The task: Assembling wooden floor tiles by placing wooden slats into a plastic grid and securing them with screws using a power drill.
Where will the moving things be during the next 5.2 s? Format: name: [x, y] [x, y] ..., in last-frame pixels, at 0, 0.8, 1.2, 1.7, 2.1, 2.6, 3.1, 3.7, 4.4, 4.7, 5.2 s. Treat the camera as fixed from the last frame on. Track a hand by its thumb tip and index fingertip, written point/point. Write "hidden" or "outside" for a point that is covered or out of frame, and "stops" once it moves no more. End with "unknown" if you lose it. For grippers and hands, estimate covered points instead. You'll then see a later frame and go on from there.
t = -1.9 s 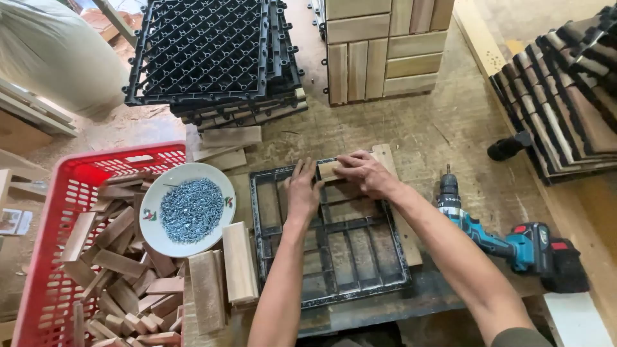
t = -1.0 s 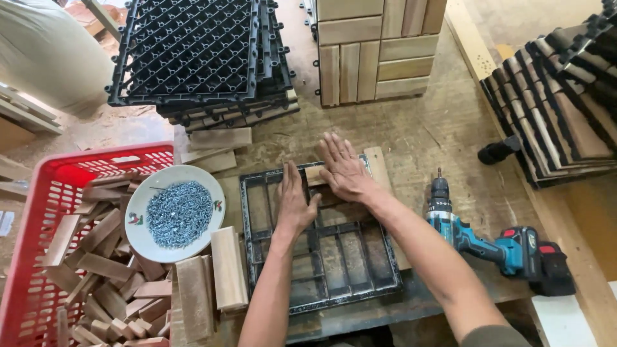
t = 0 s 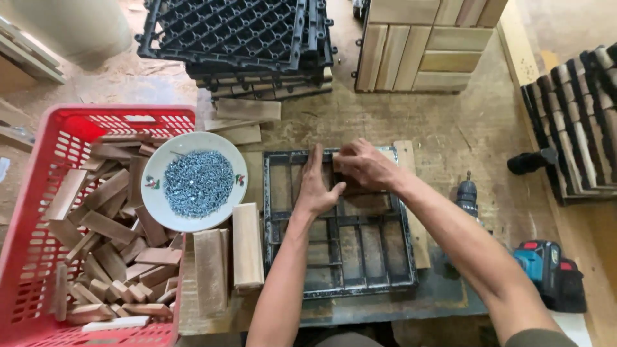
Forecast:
light wooden slat with dark streak: [359, 166] [366, 182] [365, 181] [364, 181] [364, 181] [369, 202] [372, 206] [353, 252] [352, 249] [351, 247] [392, 247]
left hand: [344, 186]/[319, 143] [317, 178]/[319, 151] [347, 198]/[338, 168] [348, 193]/[340, 173] [347, 196]/[342, 171] [346, 221]/[343, 193] [347, 219]/[344, 192] [323, 235]/[347, 213] [343, 234]/[345, 208] [342, 234]/[347, 210] [341, 228]/[338, 205]
right hand: [342, 171]/[336, 165] [342, 193]/[334, 185] [392, 161]/[391, 139] [386, 193]/[383, 172] [387, 192]/[383, 170] [392, 218]/[387, 192] [393, 220]/[393, 193] [338, 281]/[366, 260] [351, 288]/[363, 258] [331, 273]/[358, 242] [383, 265]/[396, 243]

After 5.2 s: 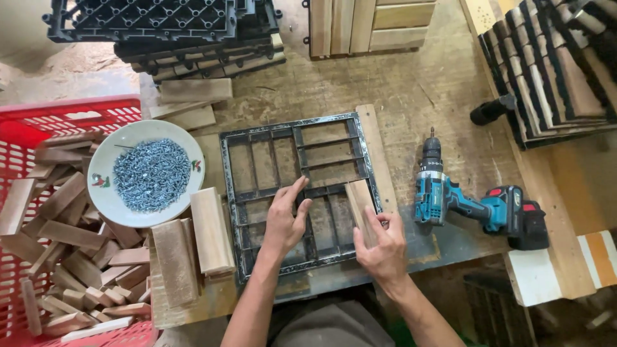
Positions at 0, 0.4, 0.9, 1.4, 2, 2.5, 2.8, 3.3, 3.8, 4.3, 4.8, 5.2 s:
pale yellowish wooden slat: [211, 229] [211, 229] [211, 229] [211, 229] [211, 229] [211, 229] [214, 222] [297, 218] [344, 214] stops
left hand: [309, 199]/[304, 177] [313, 204]/[305, 179] [353, 209]/[348, 178] [362, 200]/[357, 178] [365, 197]/[354, 179] [336, 201]/[321, 172] [236, 220]/[192, 212] [299, 222]/[297, 193] [320, 224]/[314, 193] [320, 228]/[313, 198] [322, 225]/[314, 196] [314, 229]/[305, 200]
right hand: [356, 230]/[367, 207] [355, 233]/[371, 211] [375, 245]/[374, 216] [370, 247]/[373, 226] [367, 249]/[380, 225] [355, 242]/[365, 223] [266, 246]/[266, 230] [287, 260]/[301, 206] [335, 226]/[342, 208] [324, 233]/[343, 202] [321, 209]/[332, 172] [337, 210]/[354, 169]

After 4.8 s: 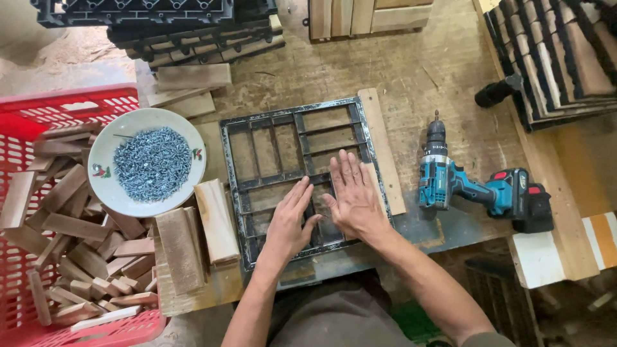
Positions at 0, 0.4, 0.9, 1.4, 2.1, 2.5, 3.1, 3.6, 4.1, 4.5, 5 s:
tan wooden slat: [216, 220] [216, 220] [214, 205] [312, 213] [324, 203] [325, 206] [327, 209] [328, 204] [327, 206] [326, 209] [325, 216]
left hand: [322, 214]/[314, 184] [314, 217]/[304, 189] [231, 212]/[203, 198] [306, 210]/[310, 188] [301, 215]/[294, 191] [303, 218]/[300, 197] [315, 235]/[301, 198] [325, 248]/[314, 202] [322, 252]/[311, 206] [317, 261]/[308, 205] [315, 267]/[283, 208]
right hand: [321, 197]/[332, 160] [337, 197]/[353, 156] [309, 222]/[323, 182] [313, 222]/[313, 185] [310, 209]/[318, 185] [309, 213]/[319, 179] [334, 207]/[330, 174] [328, 245]/[316, 225] [325, 247]/[319, 217] [335, 260]/[318, 210] [331, 263]/[305, 197]

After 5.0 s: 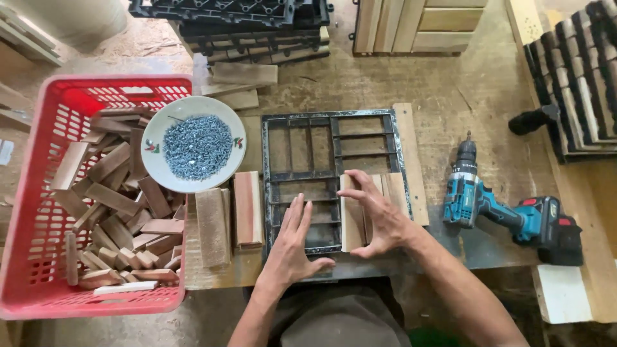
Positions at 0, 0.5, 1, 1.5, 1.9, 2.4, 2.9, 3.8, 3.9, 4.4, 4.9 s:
tan wooden slat: [353, 213] [307, 231] stops
pinkish wooden slat: [248, 208] [248, 208] [248, 208] [248, 208] [247, 202] [248, 201] [324, 209] [354, 209] stops
left hand: [334, 264]/[312, 202] [272, 255]/[254, 241] [244, 228]/[223, 215] [266, 216]/[246, 198] [269, 219]/[246, 201] [264, 217]/[246, 203] [316, 229]/[306, 182] [271, 206]/[248, 186] [304, 223]/[285, 188] [340, 259]/[333, 203] [363, 247]/[346, 207]
right hand: [353, 260]/[335, 193] [305, 257]/[310, 204] [311, 248]/[297, 232] [310, 249]/[290, 245] [342, 203]/[322, 161] [324, 247]/[318, 229] [336, 181]/[308, 197] [348, 220]/[357, 180] [343, 236]/[354, 183] [340, 216]/[341, 181] [345, 207]/[338, 180]

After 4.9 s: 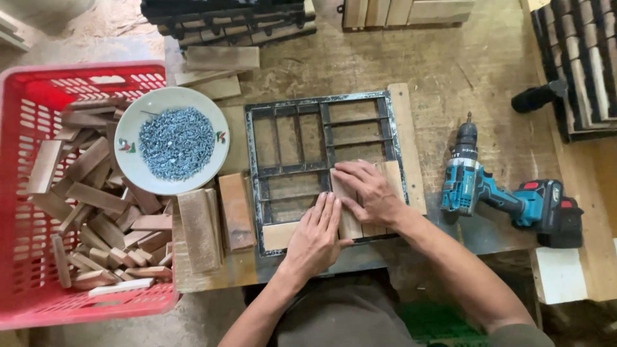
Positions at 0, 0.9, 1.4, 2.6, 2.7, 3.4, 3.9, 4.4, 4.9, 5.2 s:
dusty brown wooden slat: [199, 230] [199, 230] [199, 230] [199, 230] [199, 230] [199, 230] [199, 230] [211, 214] [313, 176] [349, 166]
left hand: [358, 242]/[340, 202] [358, 252]/[328, 192] [351, 245]/[331, 194] [363, 249]/[360, 201] [365, 250]/[362, 200] [369, 231]/[361, 185] [225, 213]/[171, 200] [225, 218]/[211, 216] [279, 192]/[263, 164] [311, 178]/[309, 162]
right hand: [339, 201]/[331, 173] [344, 171]/[353, 121] [385, 156]/[387, 111] [374, 242]/[391, 185] [373, 245]/[396, 190] [359, 252]/[372, 174] [282, 216]/[273, 184] [244, 220]/[235, 200] [315, 171]/[301, 155] [351, 183]/[340, 154]

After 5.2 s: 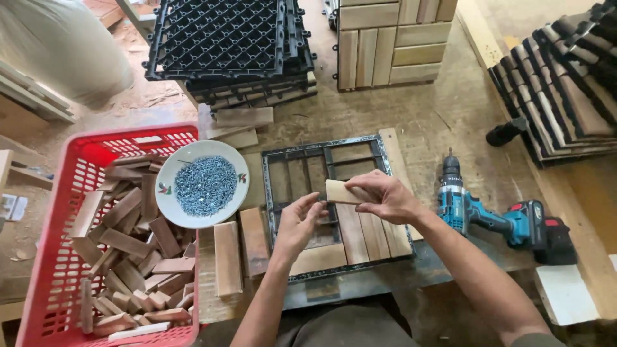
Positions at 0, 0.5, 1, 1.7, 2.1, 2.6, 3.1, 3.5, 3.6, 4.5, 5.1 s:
dusty brown wooden slat: [353, 193] [356, 186] [329, 208] [284, 224] [264, 233] [235, 172] [206, 160] stops
brown wooden slat: [228, 258] [228, 258] [228, 258] [228, 258] [228, 258] [228, 258] [224, 251] [250, 240] [267, 225] [359, 186] [356, 184]
left hand: [322, 205]/[319, 193] [329, 208]/[314, 189] [334, 208]/[301, 170] [283, 224]/[258, 187] [249, 221]/[234, 198] [241, 249]/[208, 236] [238, 261]/[209, 246] [249, 236]/[244, 229] [264, 225]/[250, 210] [324, 216]/[309, 192] [349, 218]/[332, 189]
right hand: [356, 209]/[345, 184] [361, 198]/[352, 170] [344, 207]/[328, 198] [292, 235]/[281, 218] [269, 241]/[260, 223] [242, 185]/[234, 159] [215, 160]/[216, 142] [267, 198]/[232, 207] [296, 200]/[267, 201] [373, 194]/[364, 187] [359, 212]/[351, 176]

